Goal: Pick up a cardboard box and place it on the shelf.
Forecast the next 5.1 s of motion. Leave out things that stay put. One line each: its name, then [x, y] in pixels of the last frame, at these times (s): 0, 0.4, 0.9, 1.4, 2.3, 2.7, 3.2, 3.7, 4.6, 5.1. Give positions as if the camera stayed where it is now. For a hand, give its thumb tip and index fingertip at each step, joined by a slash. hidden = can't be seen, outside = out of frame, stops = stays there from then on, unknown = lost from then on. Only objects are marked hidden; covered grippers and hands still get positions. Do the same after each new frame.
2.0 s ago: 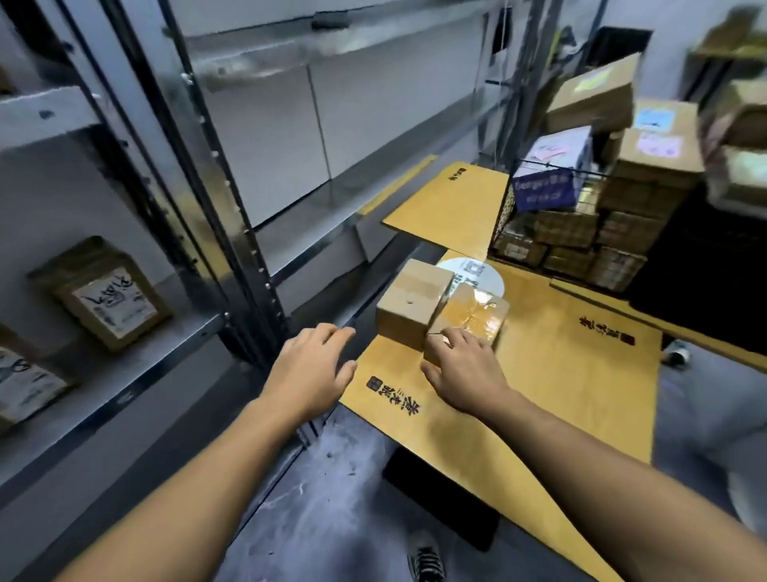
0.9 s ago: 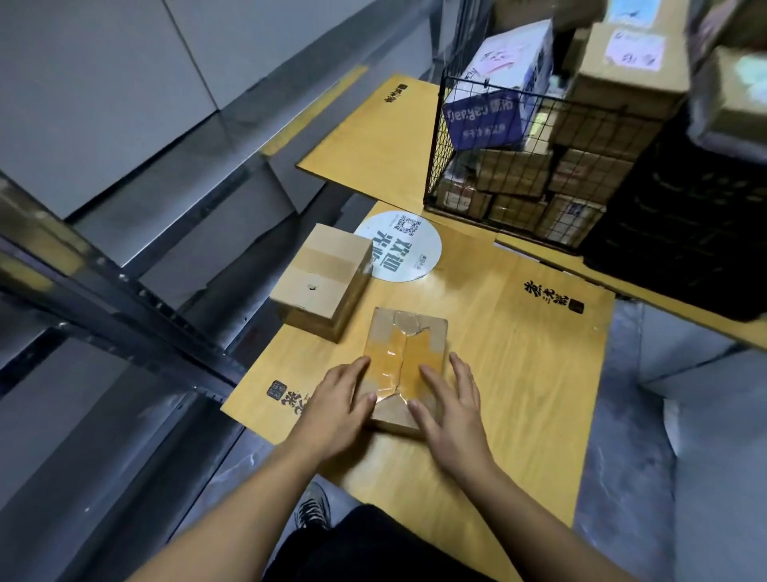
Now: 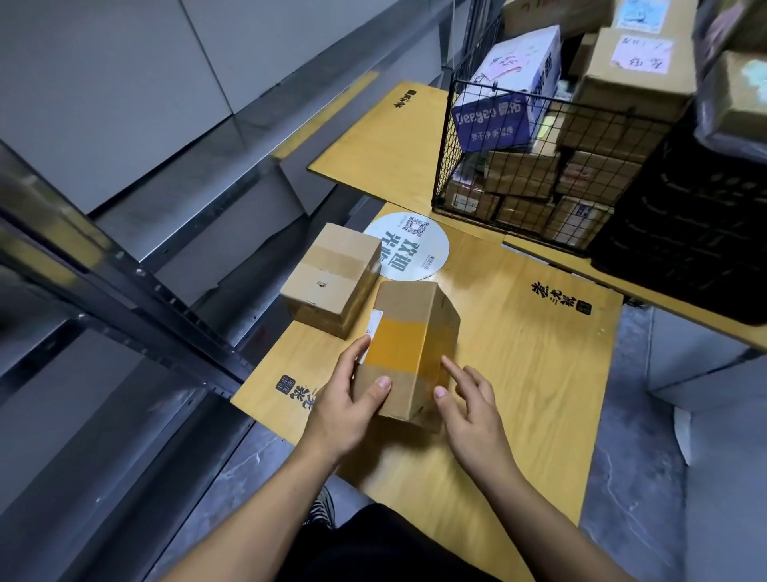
small cardboard box with orange tape: [407, 350] [418, 362] [354, 381] [114, 567] hidden hidden hidden hidden hidden hidden
left hand: [389, 378]/[371, 334] [382, 386]/[386, 360] [338, 406]/[319, 364] [187, 548]/[140, 505] outside unknown
right hand: [438, 386]/[440, 355] [433, 382]/[455, 346] [403, 390]/[416, 343] [216, 516]/[223, 446] outside outside outside outside outside outside/[192, 580]

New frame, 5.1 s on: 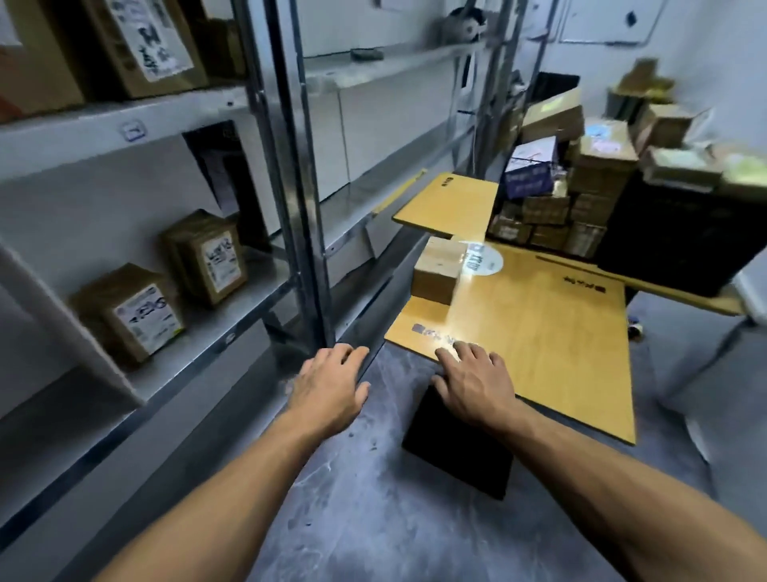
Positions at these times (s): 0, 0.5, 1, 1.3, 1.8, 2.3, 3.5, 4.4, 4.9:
small tan box with clear tape and torn label: [439, 269] [439, 269] [439, 269] [441, 266] [472, 252] [488, 256] [465, 268] [229, 389] [32, 428]
left hand: [368, 378]/[364, 343] [426, 317]/[422, 294] [430, 261]/[426, 249] [429, 271]/[423, 259] [453, 247]/[450, 228] [489, 259]/[478, 241] [465, 278]/[452, 260] [203, 465]/[160, 442] outside
right hand: [433, 376]/[442, 358] [475, 321]/[482, 310] [457, 265]/[462, 257] [450, 264]/[459, 257] [489, 256]/[494, 247] [511, 258]/[510, 254] [489, 269]/[495, 251] [251, 403]/[249, 357] [58, 442]/[59, 386]

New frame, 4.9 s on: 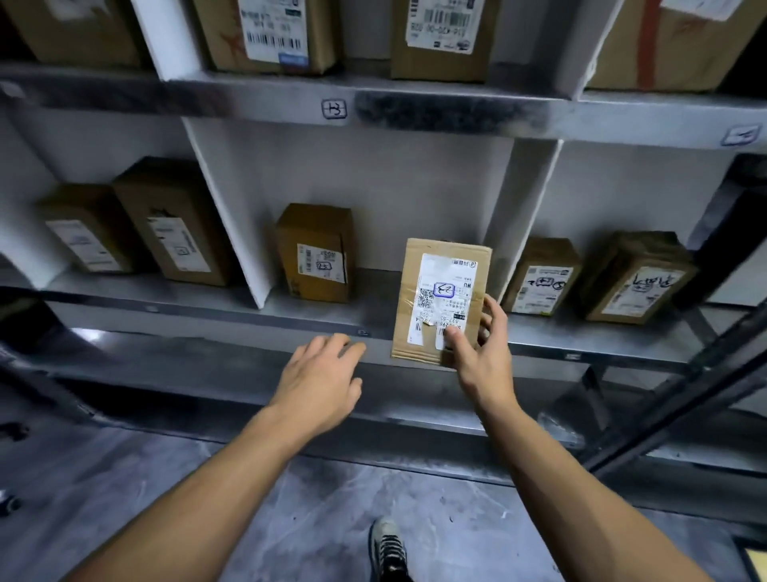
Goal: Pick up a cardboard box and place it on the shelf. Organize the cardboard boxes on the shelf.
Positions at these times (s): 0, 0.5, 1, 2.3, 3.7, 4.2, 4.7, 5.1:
small tan box with clear tape and torn label: [440, 301] [420, 252] [418, 269] [426, 259] [426, 259] hidden hidden hidden
left hand: [360, 373]/[361, 336] [350, 293]/[354, 266] [359, 297]/[365, 270] [279, 352]/[288, 324] outside outside outside outside
right hand: [449, 328]/[477, 296] [427, 267]/[453, 245] [419, 296]/[445, 264] [363, 379]/[383, 363] outside outside outside outside

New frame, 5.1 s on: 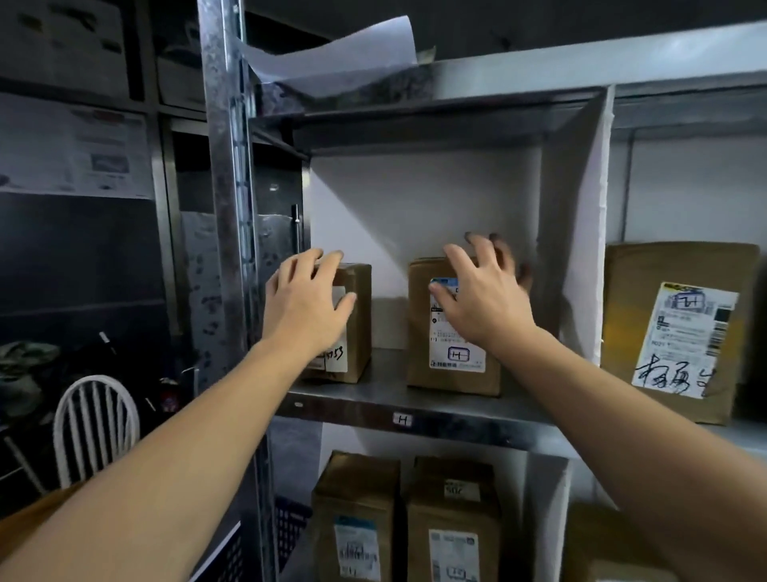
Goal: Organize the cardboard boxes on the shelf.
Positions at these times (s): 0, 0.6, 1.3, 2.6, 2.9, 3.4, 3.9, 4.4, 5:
brown box with blue-topped white label: [455, 325] [464, 325] [472, 324] stops
large box with yellowish tape and signed label: [675, 330] [675, 330] [675, 330] [675, 330] [653, 328] [645, 330] [622, 325] stops
left hand: [352, 290]/[337, 250] [373, 301]/[353, 265] [383, 301]/[361, 262] [748, 316]/[731, 261] [696, 288]/[667, 240] [689, 295]/[666, 242] [756, 300]/[740, 241] outside outside
right hand: [432, 281]/[447, 247] [413, 286]/[436, 255] [420, 287]/[443, 252] outside [733, 266]/[751, 220] [743, 276]/[757, 233] outside outside outside

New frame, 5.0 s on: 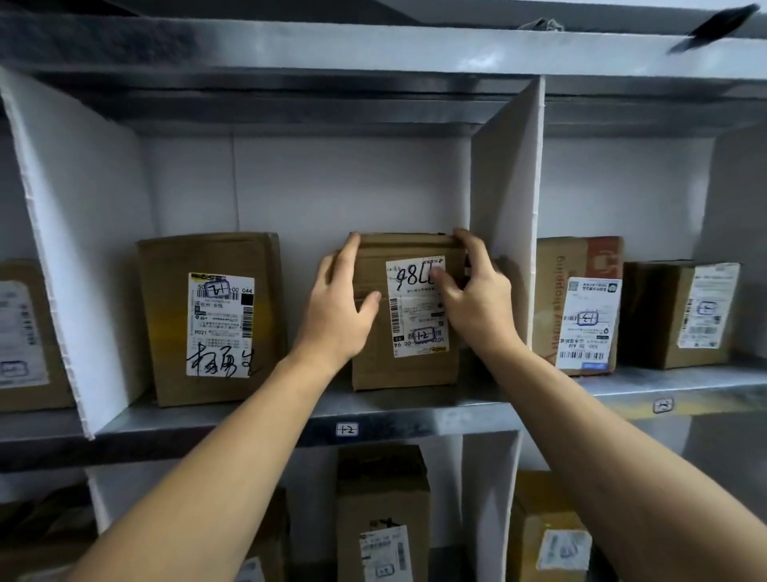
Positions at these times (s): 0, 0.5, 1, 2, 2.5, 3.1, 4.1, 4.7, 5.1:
left hand: [378, 290]/[354, 229] [382, 290]/[359, 228] [381, 307]/[364, 253] [635, 375]/[617, 316] [716, 297]/[699, 254] [692, 289]/[677, 259] [695, 297]/[684, 264] outside outside
right hand: [434, 267]/[452, 231] [442, 268]/[461, 231] [448, 282]/[469, 239] [736, 374]/[731, 334] [750, 289]/[747, 259] [725, 282]/[718, 257] [740, 279]/[736, 255] outside outside

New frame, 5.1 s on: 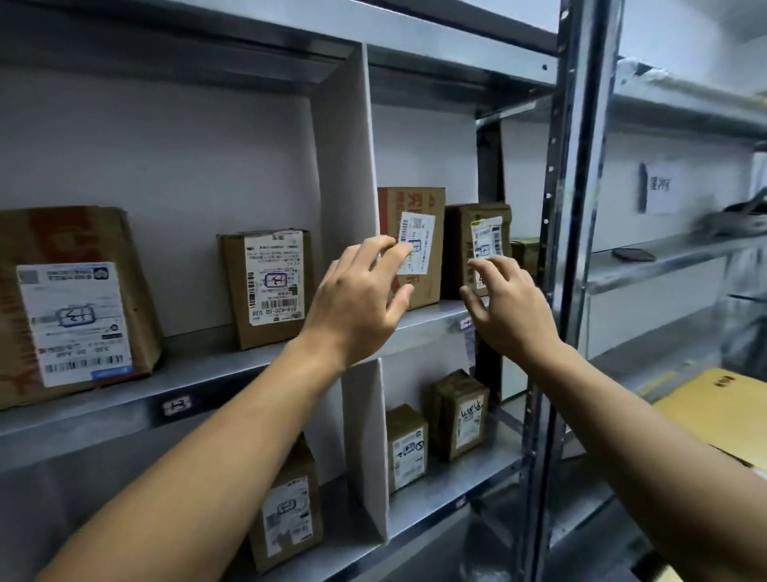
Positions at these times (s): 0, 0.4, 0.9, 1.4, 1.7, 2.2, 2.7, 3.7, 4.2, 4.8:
tall box with curved red stripe: [412, 242] [412, 242] [412, 242] [412, 242] [412, 242] [412, 242] [414, 247] [432, 245] hidden hidden
left hand: [407, 287]/[404, 245] [489, 241]/[483, 208] [488, 239]/[476, 205] [484, 243]/[473, 205] [484, 235]/[477, 199] [436, 229]/[424, 193] [414, 242]/[404, 198] [405, 328]/[390, 290] outside unknown
right hand: [464, 290]/[473, 264] [514, 234]/[520, 208] [495, 218]/[493, 198] [500, 216]/[497, 198] [495, 213]/[495, 195] [457, 203]/[457, 177] [433, 210]/[434, 180] [442, 299]/[434, 280] outside unknown

